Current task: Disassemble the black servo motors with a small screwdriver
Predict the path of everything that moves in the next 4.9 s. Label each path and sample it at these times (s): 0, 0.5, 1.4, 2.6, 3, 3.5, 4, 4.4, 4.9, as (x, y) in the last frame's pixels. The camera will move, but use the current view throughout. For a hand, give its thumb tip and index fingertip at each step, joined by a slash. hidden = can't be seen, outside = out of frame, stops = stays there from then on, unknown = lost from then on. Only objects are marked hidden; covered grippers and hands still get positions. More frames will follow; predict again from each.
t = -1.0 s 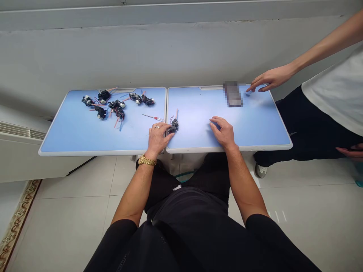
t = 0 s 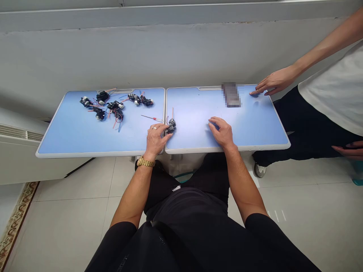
right hand: (210, 124)/(207, 122) (209, 124)/(207, 122) (210, 124)/(207, 122) (210, 125)/(207, 123) (211, 125)/(208, 123) (211, 125)/(208, 123) (211, 125)/(208, 123) (210, 125)/(207, 123) (181, 122)/(176, 118)

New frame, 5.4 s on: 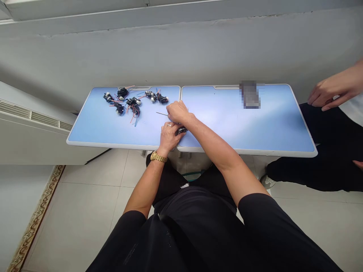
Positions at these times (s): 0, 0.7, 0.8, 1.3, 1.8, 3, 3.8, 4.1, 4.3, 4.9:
black servo motor with wires: (181, 130) (185, 123) (184, 122) (186, 110) (185, 104) (184, 105) (185, 103) (184, 103) (184, 102) (185, 109)
small red-handled screwdriver: (166, 115) (206, 119) (207, 119) (212, 104) (210, 100) (207, 103) (211, 101) (208, 102) (209, 100) (210, 104)
left hand: (183, 132)/(183, 127) (184, 130)/(183, 124) (184, 128)/(183, 122) (186, 120)/(182, 113) (184, 113)/(186, 104) (188, 109)/(187, 102) (186, 104)/(186, 104) (187, 106)/(186, 102) (189, 106)/(187, 101) (189, 114)/(187, 106)
right hand: (170, 114)/(169, 116) (210, 119)/(210, 119) (209, 119)/(209, 119) (215, 102)/(214, 105) (215, 100)/(214, 102) (212, 100)/(210, 104) (216, 97)/(215, 102) (215, 98)/(214, 103) (219, 96)/(215, 101) (212, 106)/(216, 105)

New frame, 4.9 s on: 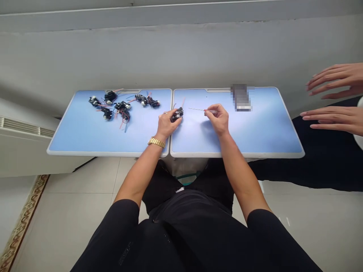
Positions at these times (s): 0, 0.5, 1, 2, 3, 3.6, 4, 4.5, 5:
small red-handled screwdriver: (202, 110) (203, 118) (202, 118) (196, 112) (196, 112) (196, 114) (197, 114) stops
right hand: (204, 112)/(208, 111) (206, 121)/(203, 120) (205, 121)/(201, 121) (203, 113)/(199, 114) (202, 114)/(197, 115) (201, 113)/(197, 117) (200, 113)/(198, 114) (201, 114)/(202, 113) (203, 116)/(204, 114)

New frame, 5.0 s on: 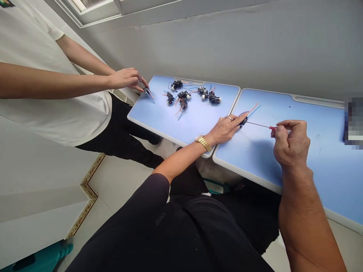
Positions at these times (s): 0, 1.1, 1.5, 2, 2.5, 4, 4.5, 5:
black servo motor with wires: (243, 120) (249, 122) (248, 121) (248, 122) (248, 122) (252, 126) (243, 125) (243, 126)
small red-handled screwdriver: (269, 127) (271, 114) (268, 111) (268, 112) (269, 112) (273, 116) (263, 116) (263, 117)
left hand: (237, 127)/(247, 113) (248, 131)/(254, 113) (248, 131)/(253, 112) (248, 131)/(252, 113) (248, 130)/(252, 113) (245, 131)/(255, 119) (248, 132)/(249, 120) (246, 130)/(251, 122)
right hand: (277, 130)/(280, 127) (275, 107)/(270, 113) (270, 104)/(268, 109) (269, 105)/(267, 109) (268, 106)/(267, 107) (273, 113)/(269, 110) (271, 109)/(263, 107) (265, 115)/(257, 111)

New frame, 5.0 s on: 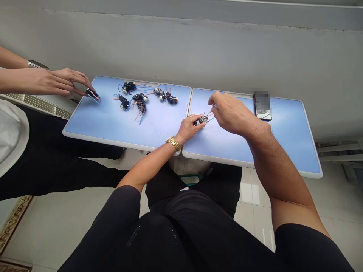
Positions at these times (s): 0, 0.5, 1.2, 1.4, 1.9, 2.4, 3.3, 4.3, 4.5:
small red-handled screwdriver: (212, 111) (213, 111) (213, 111) (213, 109) (217, 105) (213, 118) (206, 117) (203, 95) (204, 96)
right hand: (212, 109)/(207, 107) (212, 109)/(209, 108) (213, 107)/(209, 107) (213, 109)/(209, 105) (220, 104)/(214, 108) (210, 120)/(206, 119) (206, 119)/(204, 120) (206, 97)/(204, 97) (207, 97)/(205, 98)

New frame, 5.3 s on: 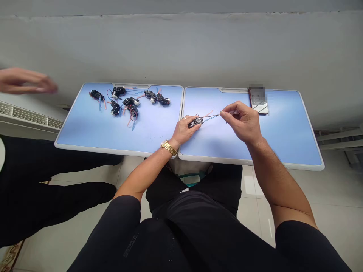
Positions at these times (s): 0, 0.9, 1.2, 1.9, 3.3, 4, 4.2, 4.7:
small red-handled screwdriver: (220, 115) (222, 117) (228, 117) (224, 122) (215, 114) (215, 114) (215, 114) hidden
right hand: (221, 114)/(223, 117) (225, 117)/(226, 119) (230, 120)/(235, 119) (226, 126)/(224, 126) (202, 127)/(203, 127) (203, 127)/(204, 127) (203, 126)/(204, 125) (210, 117)/(211, 117)

